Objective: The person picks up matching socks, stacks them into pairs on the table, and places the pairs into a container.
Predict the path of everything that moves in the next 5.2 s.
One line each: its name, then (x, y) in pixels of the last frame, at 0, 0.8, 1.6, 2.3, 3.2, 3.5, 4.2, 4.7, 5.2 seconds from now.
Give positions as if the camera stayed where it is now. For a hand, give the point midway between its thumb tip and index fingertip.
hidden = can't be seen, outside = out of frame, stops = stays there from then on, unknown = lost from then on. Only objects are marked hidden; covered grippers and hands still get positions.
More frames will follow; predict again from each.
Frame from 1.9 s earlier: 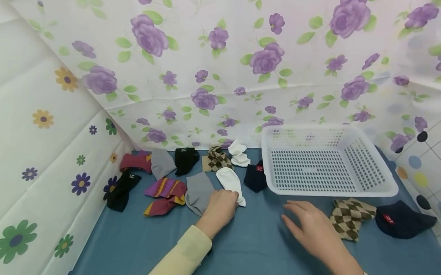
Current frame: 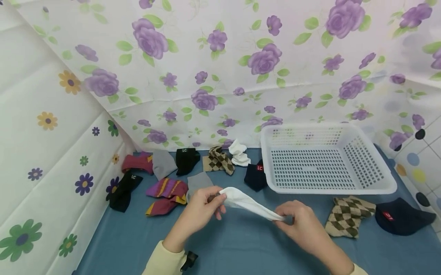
white ankle sock: (249, 204) (248, 206) (249, 219) (250, 211) (254, 219) stops
left hand: (225, 195) (225, 195) (235, 207) (225, 200) (231, 214) (231, 216) (233, 217) stops
right hand: (270, 218) (271, 209) (255, 218) (269, 202) (275, 213) (274, 213) (268, 216) (270, 219) (270, 219)

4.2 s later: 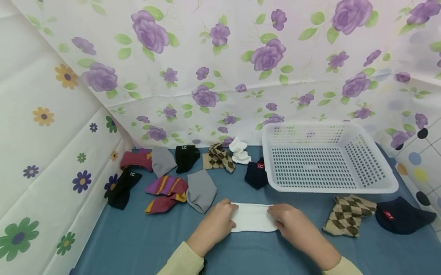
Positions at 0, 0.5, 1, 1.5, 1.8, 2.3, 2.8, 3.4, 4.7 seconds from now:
white ankle sock: (240, 151) (240, 151) (240, 151) (240, 151) (240, 151) (244, 149) (248, 155) (243, 153) (259, 196)
left hand: (234, 215) (233, 217) (234, 217) (232, 181) (232, 152) (244, 146) (241, 154) (236, 145) (252, 191)

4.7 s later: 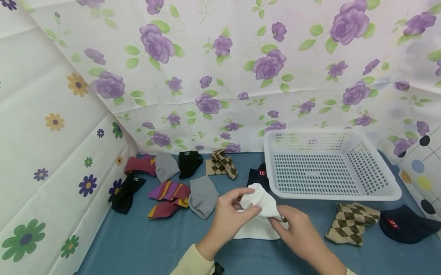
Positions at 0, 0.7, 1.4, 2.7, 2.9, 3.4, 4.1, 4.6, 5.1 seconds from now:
white ankle sock: (261, 202) (256, 202) (256, 202) (256, 203) (257, 202) (256, 205) (257, 202) (255, 212) (259, 221)
left hand: (254, 196) (238, 185) (229, 190) (229, 196) (228, 198) (232, 198) (231, 194) (230, 204) (234, 217)
right hand: (265, 215) (272, 209) (277, 207) (281, 203) (282, 205) (280, 206) (279, 204) (275, 212) (278, 218)

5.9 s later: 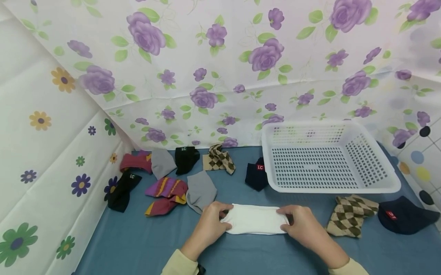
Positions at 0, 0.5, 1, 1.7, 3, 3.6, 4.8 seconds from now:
white ankle sock: (256, 218) (256, 219) (255, 219) (255, 219) (255, 219) (255, 219) (253, 202)
left hand: (230, 213) (231, 207) (233, 215) (231, 219) (228, 211) (228, 212) (222, 191)
right hand: (274, 217) (271, 214) (272, 219) (271, 219) (276, 214) (275, 212) (273, 197)

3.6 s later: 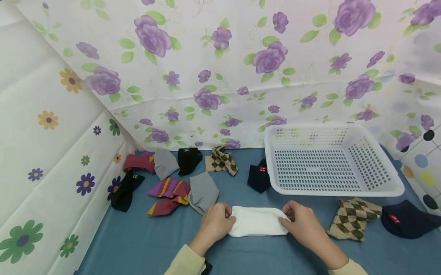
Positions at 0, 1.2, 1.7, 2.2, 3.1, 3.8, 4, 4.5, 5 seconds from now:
white ankle sock: (257, 221) (255, 204) (260, 197) (266, 190) (293, 162) (314, 153) (316, 152) (317, 156) (313, 161)
left hand: (230, 213) (224, 192) (230, 192) (236, 183) (263, 160) (288, 152) (289, 151) (289, 156) (291, 159)
right hand: (277, 214) (275, 199) (281, 199) (283, 190) (309, 160) (326, 150) (328, 150) (328, 155) (324, 161)

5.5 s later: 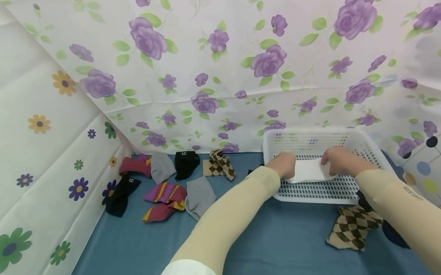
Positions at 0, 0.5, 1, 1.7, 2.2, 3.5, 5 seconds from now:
brown argyle sock: (352, 227) (352, 227) (352, 227) (352, 227) (352, 227) (348, 223) (257, 222)
left hand: (287, 169) (287, 169) (285, 164) (236, 146) (222, 190) (227, 218) (242, 211)
right hand: (321, 170) (320, 174) (317, 166) (301, 153) (296, 190) (319, 240) (258, 226)

